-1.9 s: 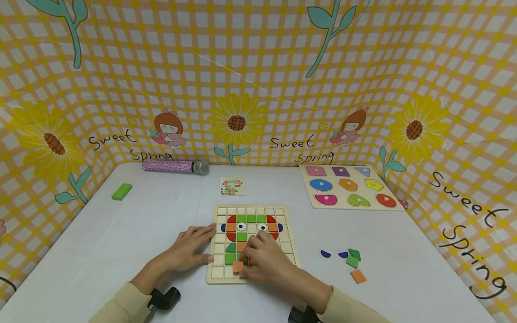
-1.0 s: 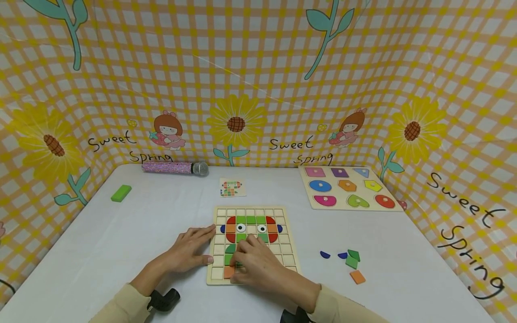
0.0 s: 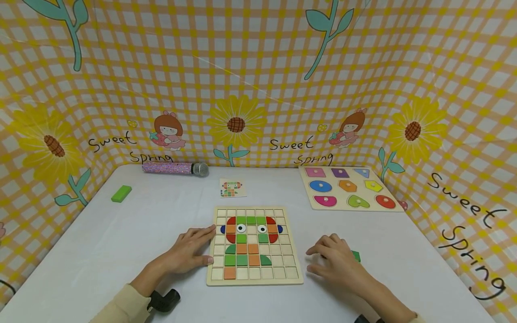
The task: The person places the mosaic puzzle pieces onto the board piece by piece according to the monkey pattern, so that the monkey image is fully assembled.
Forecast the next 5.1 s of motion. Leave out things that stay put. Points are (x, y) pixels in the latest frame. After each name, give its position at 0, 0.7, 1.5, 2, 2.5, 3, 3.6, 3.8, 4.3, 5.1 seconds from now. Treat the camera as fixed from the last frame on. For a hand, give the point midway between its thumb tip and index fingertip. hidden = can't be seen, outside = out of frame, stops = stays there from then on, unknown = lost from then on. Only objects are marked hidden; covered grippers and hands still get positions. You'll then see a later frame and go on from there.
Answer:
green square tile: (352, 262) (352, 262) (351, 261) (350, 260) (309, 258) (268, 264) (246, 271) stops
right hand: (319, 261) (360, 263) (361, 261) (362, 261) (323, 258) (283, 263) (262, 271) (259, 271) (258, 271) (321, 264)

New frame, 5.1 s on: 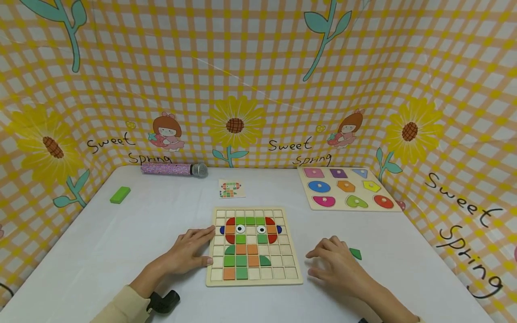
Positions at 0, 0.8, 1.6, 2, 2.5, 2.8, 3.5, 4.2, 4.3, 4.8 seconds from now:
orange square tile: hidden (359, 279) (349, 275) (310, 268) (272, 267) (260, 268) (254, 272) stops
right hand: (320, 264) (368, 278) (361, 273) (324, 267) (287, 266) (276, 267) (269, 271) (282, 264) (291, 261) (333, 254)

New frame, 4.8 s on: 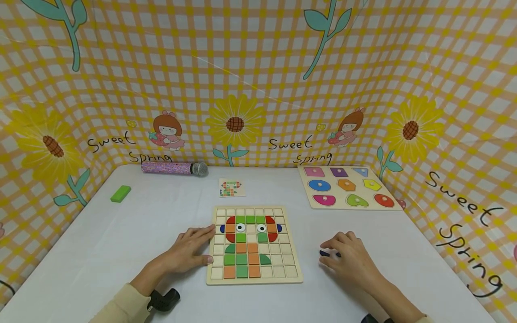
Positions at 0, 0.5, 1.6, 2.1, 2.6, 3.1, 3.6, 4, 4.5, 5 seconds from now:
green quarter-circle tile: (355, 252) (355, 251) (349, 248) (310, 247) (269, 254) (233, 267) (218, 271) stops
right hand: (333, 253) (364, 252) (363, 250) (325, 248) (286, 254) (250, 265) (235, 270) (235, 271) (250, 264) (305, 252)

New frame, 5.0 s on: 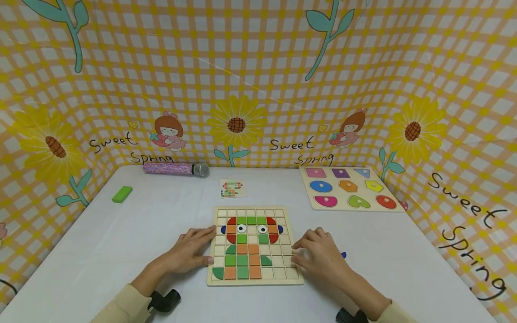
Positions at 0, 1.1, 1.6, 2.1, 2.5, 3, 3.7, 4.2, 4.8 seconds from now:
blue semicircle tile: (344, 255) (342, 255) (338, 253) (286, 248) (247, 253) (224, 256) (219, 261) stops
right hand: (306, 253) (354, 257) (347, 254) (297, 249) (258, 254) (236, 258) (234, 261) (233, 267) (263, 256)

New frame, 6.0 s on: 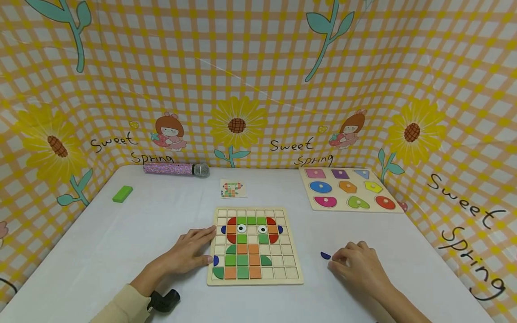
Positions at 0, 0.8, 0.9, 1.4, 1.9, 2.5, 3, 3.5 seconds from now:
blue semicircle tile: (326, 256) (319, 253) (319, 252) (302, 248) (257, 248) (225, 248) (219, 247) (217, 249)
right hand: (343, 261) (331, 254) (331, 254) (314, 249) (270, 250) (239, 250) (233, 247) (236, 252)

